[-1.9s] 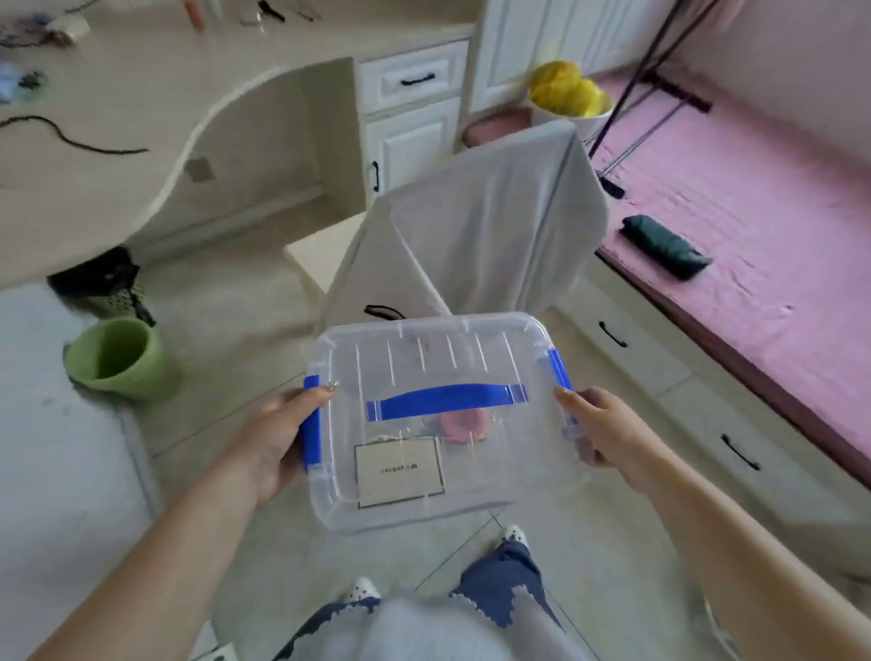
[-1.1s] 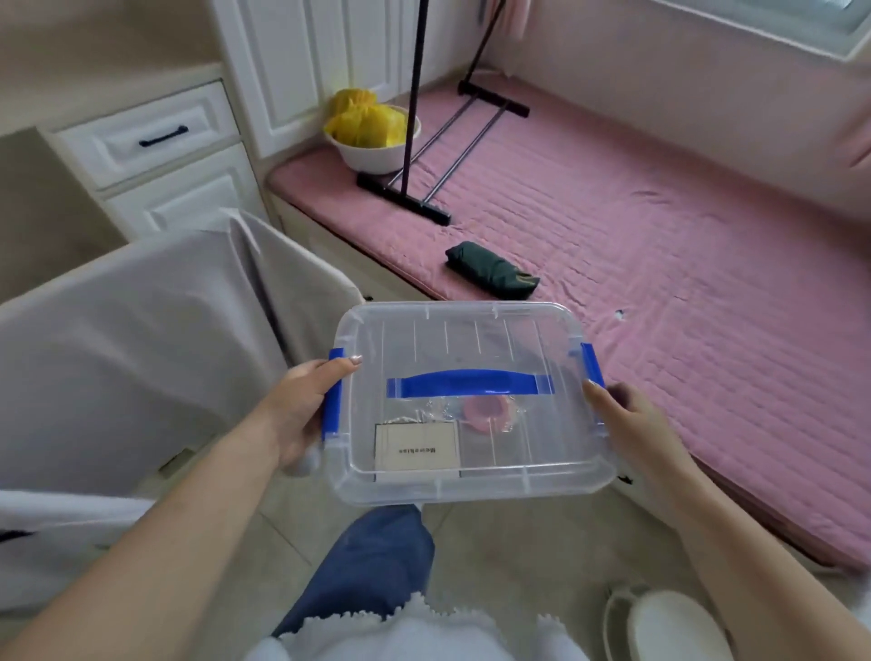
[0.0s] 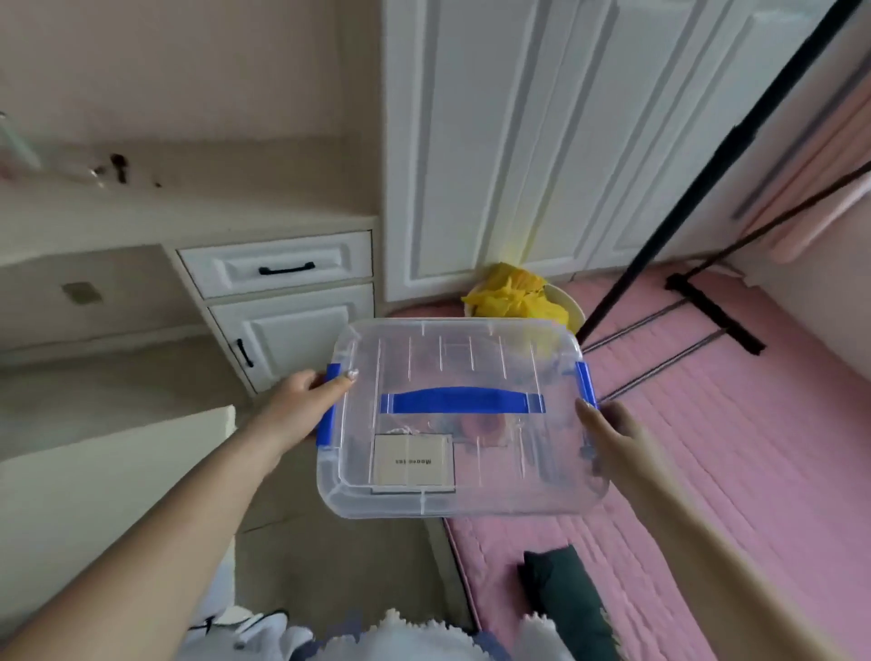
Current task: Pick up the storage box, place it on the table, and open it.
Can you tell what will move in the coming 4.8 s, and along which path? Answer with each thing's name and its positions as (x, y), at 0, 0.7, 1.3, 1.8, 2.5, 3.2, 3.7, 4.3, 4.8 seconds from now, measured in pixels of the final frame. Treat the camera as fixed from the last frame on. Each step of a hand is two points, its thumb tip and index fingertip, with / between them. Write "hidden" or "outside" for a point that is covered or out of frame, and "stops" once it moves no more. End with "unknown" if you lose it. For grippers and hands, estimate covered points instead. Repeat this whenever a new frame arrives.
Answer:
clear storage box with blue latches: (460, 429) (298, 215) (257, 128) (256, 127) (256, 130) (261, 144) (252, 116) stops
clear lid with blue handle: (461, 408) (302, 214) (259, 131) (260, 134) (262, 136) (267, 148) (257, 126) (244, 78) (251, 78)
cream rectangular palette with black edges: (412, 462) (275, 242) (242, 149) (239, 147) (237, 150) (241, 164) stops
round pink blush pot: (482, 427) (327, 235) (284, 150) (282, 152) (280, 157) (285, 169) stops
left hand: (355, 369)/(350, 395) (213, 191)/(218, 199) (187, 109)/(192, 112) (195, 106)/(196, 109) (192, 105)/(197, 124) (176, 124)/(181, 142) (198, 121)/(185, 108) (176, 65)/(167, 73) (184, 37)/(189, 56)
right hand: (576, 397)/(577, 419) (370, 182)/(376, 202) (314, 109)/(323, 124) (308, 113)/(320, 131) (311, 113)/(318, 135) (325, 136)/(321, 154) (307, 133)/(314, 112) (276, 83)/(304, 73) (290, 53)/(308, 59)

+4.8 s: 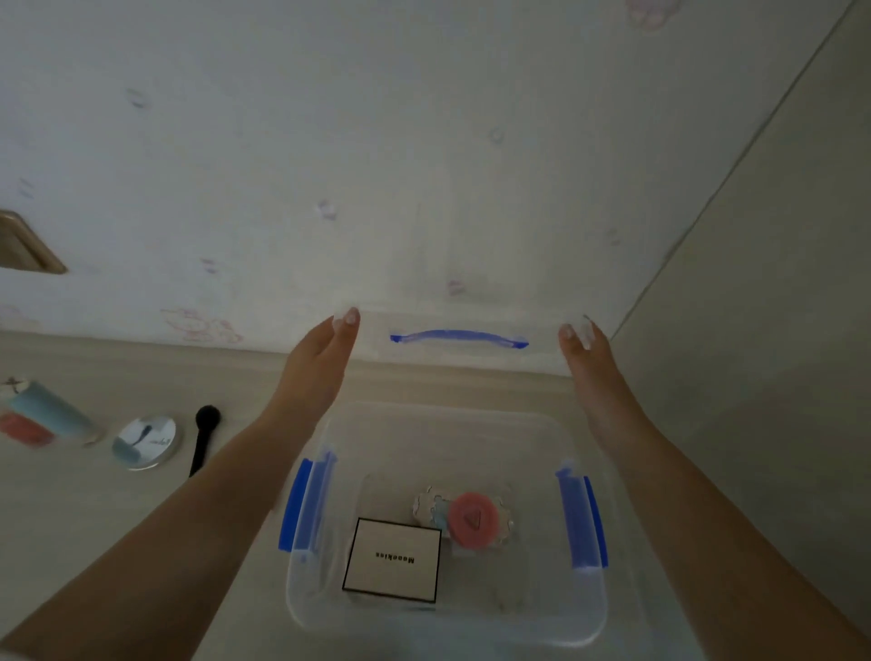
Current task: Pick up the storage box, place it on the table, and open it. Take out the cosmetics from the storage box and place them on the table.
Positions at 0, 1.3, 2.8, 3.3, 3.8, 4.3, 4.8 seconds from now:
clear lid with blue handle: (459, 338) (449, 395) (451, 381) stops
cream rectangular palette with black edges: (393, 560) (393, 560) (408, 538) (371, 448) (115, 579) outside outside
round pink blush pot: (474, 519) (474, 519) (458, 514) (474, 432) (257, 526) (78, 559) (33, 560)
left hand: (351, 307)/(354, 309) (370, 347)/(349, 325) (404, 568)/(415, 498) (389, 479)/(361, 436) (138, 599)/(86, 597) outside outside
right hand: (561, 324)/(582, 310) (536, 354)/(561, 335) (471, 527)/(463, 482) (446, 468)/(462, 390) (228, 592)/(233, 486) (43, 605)/(99, 520) (12, 594)/(55, 524)

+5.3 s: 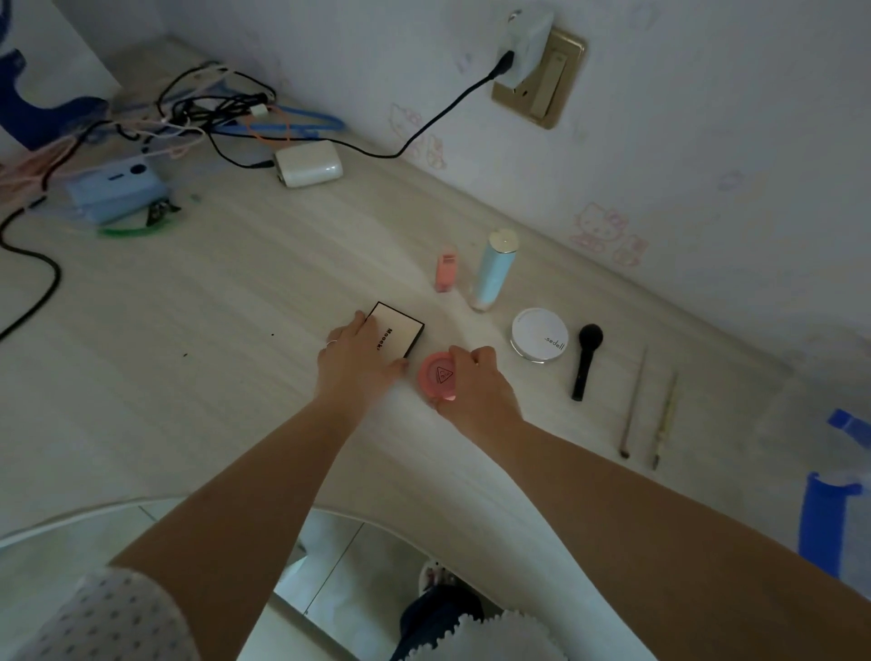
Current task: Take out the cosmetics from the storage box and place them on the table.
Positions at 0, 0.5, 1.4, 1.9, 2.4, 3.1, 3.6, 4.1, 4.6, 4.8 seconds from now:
ornate round pink-and-white compact: outside outside outside (839, 621) outside outside (525, 450) (523, 431) (523, 420) (522, 421)
ornate oblong blue-and-silver palette: outside outside outside (857, 589) outside outside (608, 444) (574, 457) stops
left hand: (403, 360)/(369, 324) (464, 309)/(466, 287) outside (839, 660)/(793, 543) outside/(856, 543) (853, 507)/(819, 373) (538, 491)/(519, 399) (520, 466)/(529, 389) (521, 452)/(529, 378) (521, 450)/(528, 374)
right hand: (431, 398)/(452, 352) (499, 355)/(526, 307) outside outside outside outside (575, 463)/(617, 446) (548, 477)/(607, 462) (545, 456)/(607, 453) (550, 445)/(610, 449)

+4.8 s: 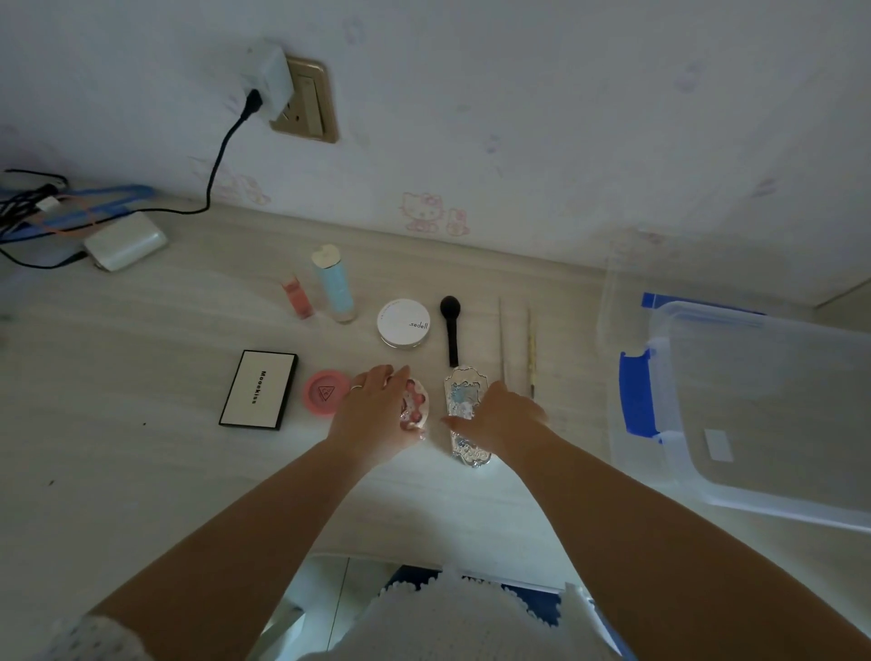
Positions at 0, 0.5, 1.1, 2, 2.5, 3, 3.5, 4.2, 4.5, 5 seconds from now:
clear storage box with blue latches: (759, 412) (759, 412) (759, 412) (759, 412) (759, 412) (759, 412) (759, 412) (759, 412) (772, 432) (771, 432)
clear lid with blue handle: (697, 297) (697, 297) (697, 297) (696, 306) (757, 280) (825, 321) (803, 398) (765, 403) stops
ornate oblong blue-and-silver palette: (468, 416) (472, 415) (503, 422) stops
left hand: (419, 430)/(404, 362) (442, 402)/(422, 354) (635, 303)/(630, 289) (647, 290)/(613, 269) (693, 244)/(654, 228) (719, 276)/(720, 275) (703, 396)/(721, 389) (702, 405)/(604, 377) (725, 412)/(667, 385) (683, 399)/(668, 377)
right hand: (440, 415)/(495, 396) (473, 379)/(497, 376) (732, 318)/(734, 321) (824, 291)/(807, 300) outside outside outside outside outside outside

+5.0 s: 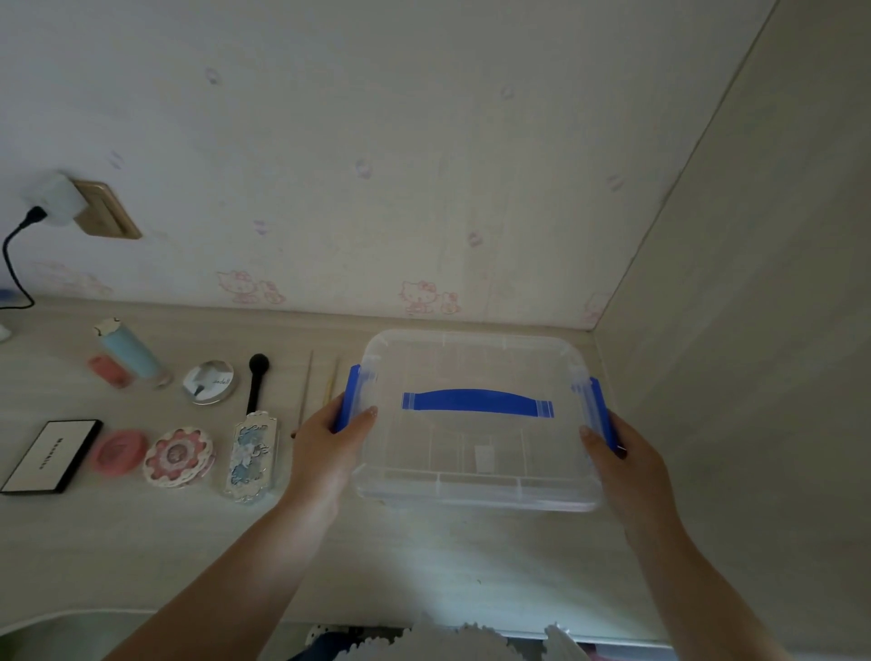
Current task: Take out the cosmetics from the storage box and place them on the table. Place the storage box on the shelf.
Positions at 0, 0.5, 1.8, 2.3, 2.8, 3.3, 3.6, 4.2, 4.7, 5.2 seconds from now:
clear storage box with blue latches: (476, 432) (478, 432) (442, 453) (429, 279) hidden hidden hidden hidden hidden hidden
clear lid with blue handle: (478, 409) (479, 407) (447, 365) outside hidden hidden hidden hidden hidden hidden
left hand: (371, 409)/(371, 393) (372, 404)/(363, 378) (369, 443)/(356, 374) (263, 276)/(208, 152) unknown
right hand: (586, 429)/(589, 405) (585, 426)/(579, 413) (516, 478)/(563, 390) (616, 317)/(694, 155) unknown

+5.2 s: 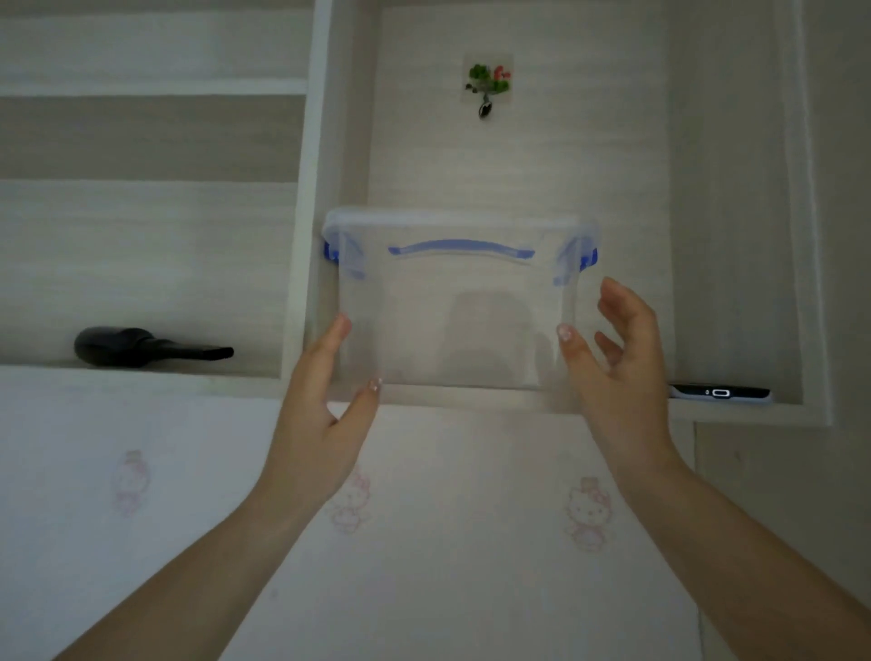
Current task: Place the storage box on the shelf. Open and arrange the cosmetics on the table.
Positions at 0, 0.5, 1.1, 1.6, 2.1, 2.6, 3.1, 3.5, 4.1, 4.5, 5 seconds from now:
left hand: (377, 376)/(353, 310) outside/(183, 613) outside outside outside outside outside outside outside outside outside
right hand: (560, 328)/(599, 278) (394, 618)/(410, 564) outside outside outside outside outside outside outside outside outside

